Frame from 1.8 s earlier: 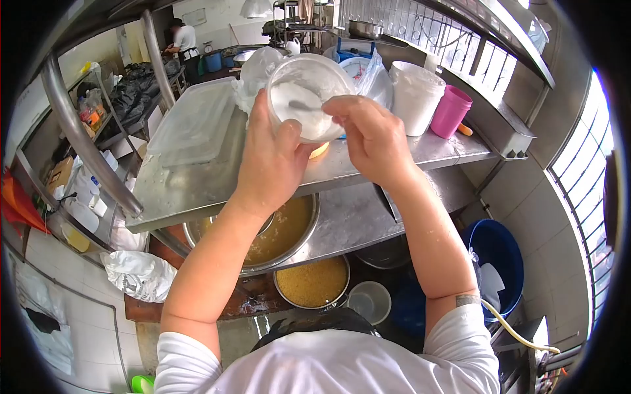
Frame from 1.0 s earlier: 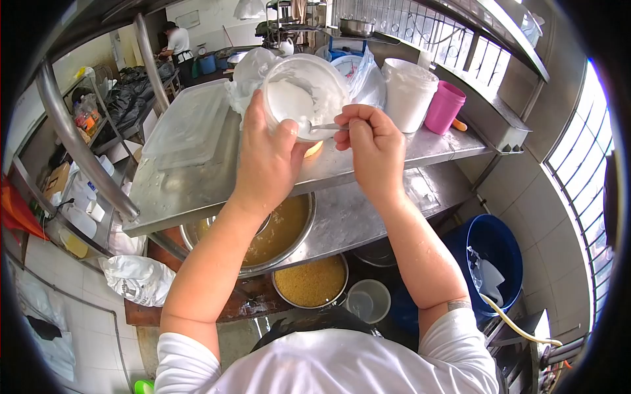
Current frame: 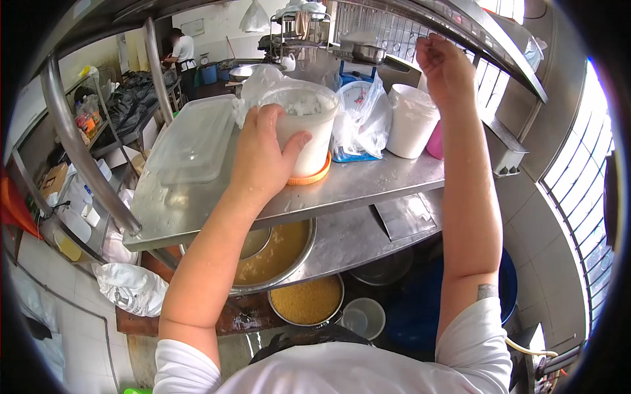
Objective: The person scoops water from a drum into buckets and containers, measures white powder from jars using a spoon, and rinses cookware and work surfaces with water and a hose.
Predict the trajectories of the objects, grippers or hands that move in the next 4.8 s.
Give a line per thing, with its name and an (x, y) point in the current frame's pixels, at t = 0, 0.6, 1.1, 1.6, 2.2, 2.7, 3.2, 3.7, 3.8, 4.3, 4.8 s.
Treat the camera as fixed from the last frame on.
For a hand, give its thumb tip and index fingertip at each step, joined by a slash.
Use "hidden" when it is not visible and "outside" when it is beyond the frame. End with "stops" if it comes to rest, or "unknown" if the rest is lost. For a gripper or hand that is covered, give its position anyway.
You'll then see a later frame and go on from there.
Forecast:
translucent plastic jar of white powder: (303, 126) (308, 122) (324, 127) (303, 122) (300, 123) stops
metal spoon: (394, 41) (401, 55) (354, 160) (362, 115) (392, 34) (437, 101) (450, 116) (452, 113) (446, 111) (449, 106) (436, 67)
left hand: (304, 136)/(280, 112) (311, 156)/(288, 126) (324, 174)/(318, 152) (310, 152)/(289, 120) (306, 135)/(278, 100) (325, 133)/(307, 92) (415, 121)/(414, 93) (336, 137)/(327, 107) (319, 137)/(301, 104) (321, 146)/(289, 98) (320, 144)/(266, 93)
right hand: (436, 40)/(428, 37) (445, 64)/(431, 51) (381, 151)/(368, 143) (408, 110)/(401, 100) (433, 32)/(425, 28) (448, 86)/(444, 81) (465, 115)/(460, 108) (458, 108)/(451, 103) (455, 105)/(448, 100) (474, 110)/(470, 102) (469, 68)/(465, 65)

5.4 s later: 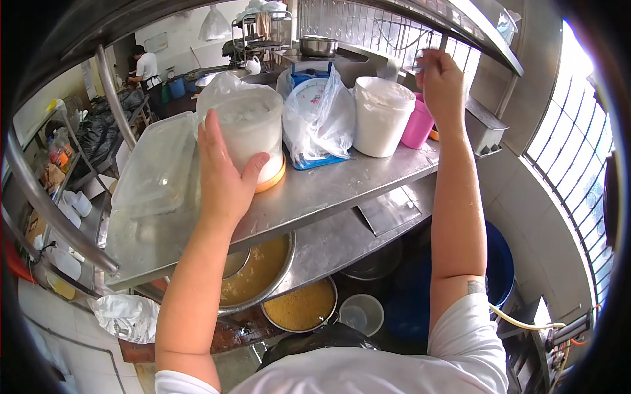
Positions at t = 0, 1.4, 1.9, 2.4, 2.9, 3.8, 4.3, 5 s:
metal spoon: (406, 69) (356, 30) (417, 98) stops
small metal cup: hidden hidden (335, 28) (465, 227) outside outside outside (327, 31)
left hand: (266, 156)/(212, 110) (277, 139)/(226, 89) (349, 52)/(316, 27) (458, 247)/(469, 193) (346, 375)/(358, 358) outside outside (335, 41)/(313, 22)
right hand: (428, 59)/(421, 51) (399, 20)/(391, 15) (442, 92)/(444, 85) (481, 232)/(457, 218) outside outside outside (361, 323)/(360, 322)

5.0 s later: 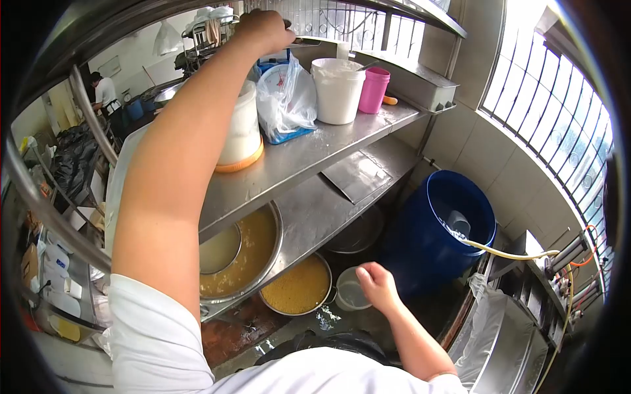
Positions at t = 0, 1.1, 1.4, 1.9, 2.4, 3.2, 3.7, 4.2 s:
translucent plastic jar of white powder: (242, 126) (230, 119) stops
metal spoon: (368, 66) (354, 68) (358, 66) (358, 70) (366, 55) (330, 11) (356, 67) (358, 44)
left hand: (292, 32)/(272, 19) (247, 118)/(198, 99) (245, 121)/(198, 100) (245, 121)/(199, 99) (244, 121)/(195, 94) (241, 124)/(197, 98) (246, 123)/(202, 99) (248, 125)/(203, 99)
right hand: (360, 272)/(359, 273) (360, 55)/(360, 56) (369, 51)/(366, 48) (375, 59)/(369, 57) (392, 48)/(388, 44) (354, 15)/(347, 6) (377, 57)/(371, 55) (387, 39)/(383, 36)

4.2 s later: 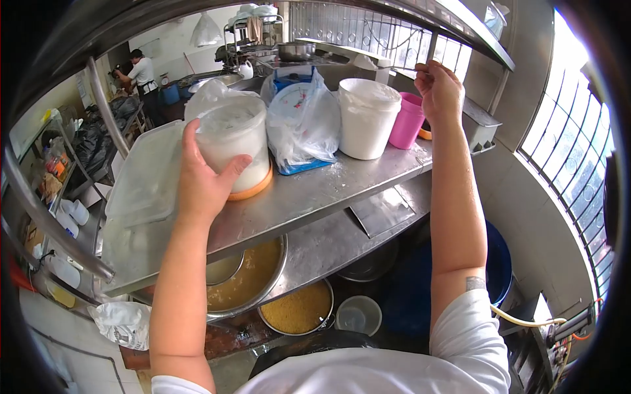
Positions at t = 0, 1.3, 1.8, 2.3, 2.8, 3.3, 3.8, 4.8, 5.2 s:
translucent plastic jar of white powder: (234, 141) (248, 146) (229, 138) (220, 141) (249, 140) (238, 137) (222, 144) (238, 159) (238, 159)
metal spoon: (396, 67) (276, 165) (298, 91) (322, 34) (285, 139) (284, 134) (321, 52) (394, 95) (394, 95)
left hand: (248, 158)/(199, 120) (259, 190)/(231, 161) (249, 172)/(202, 134) (241, 167)/(192, 134) (261, 188)/(232, 155) (258, 180)/(218, 146) (243, 167)/(192, 135) (319, 41)/(299, 25) (335, 52)/(329, 43)
right hand: (431, 65)/(427, 60) (310, 148)/(300, 143) (350, 72)/(341, 70) (345, 13)/(338, 9) (307, 120)/(297, 114) (320, 113)/(310, 109) (362, 41)/(354, 39) (396, 193)/(393, 190) (396, 343)/(392, 342)

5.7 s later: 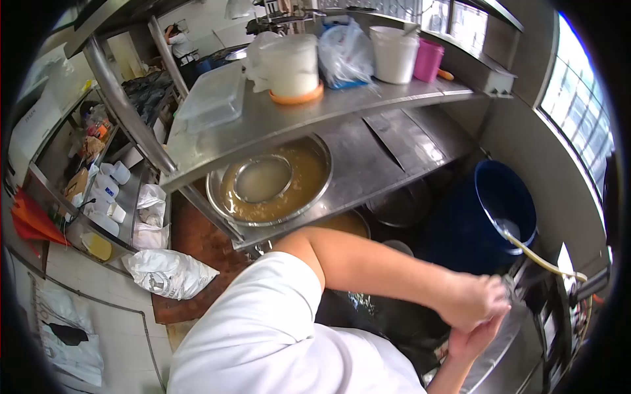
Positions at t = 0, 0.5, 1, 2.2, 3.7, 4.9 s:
small metal cup: (506, 290) outside outside (463, 72) hidden hidden
left hand: (480, 319)/(497, 304) outside/(440, 389) (402, 385)/(408, 374) (468, 95)/(463, 65) outside unknown
right hand: (502, 309)/(491, 292) outside outside (434, 335)/(432, 332) unknown

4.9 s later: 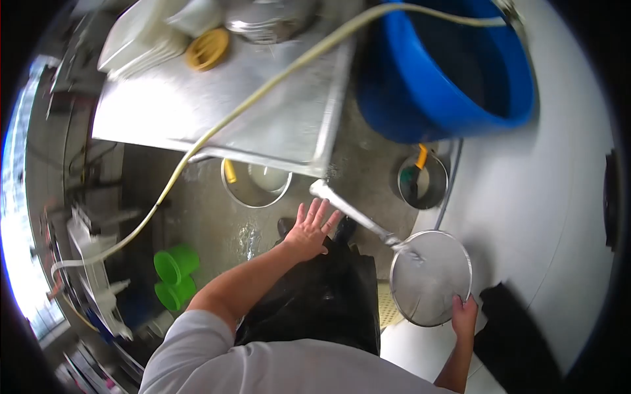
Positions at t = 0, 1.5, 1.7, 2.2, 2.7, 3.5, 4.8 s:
long-handled mesh strainer: (430, 278) (225, 171) (217, 171) (207, 175) (208, 178) hidden hidden
left hand: (325, 250)/(332, 212) (241, 231)/(234, 228) (232, 228)/(222, 223) (206, 216)/(208, 222) (212, 168)/(235, 166) (210, 108)/(217, 120) (291, 22)/(275, 30)
right hand: (455, 296)/(457, 287) (235, 166)/(210, 149) (224, 183)/(209, 158) (277, 34)/(292, 35) (273, 40)/(283, 42) (271, 36)/(286, 39) (452, 18)/(447, 24)

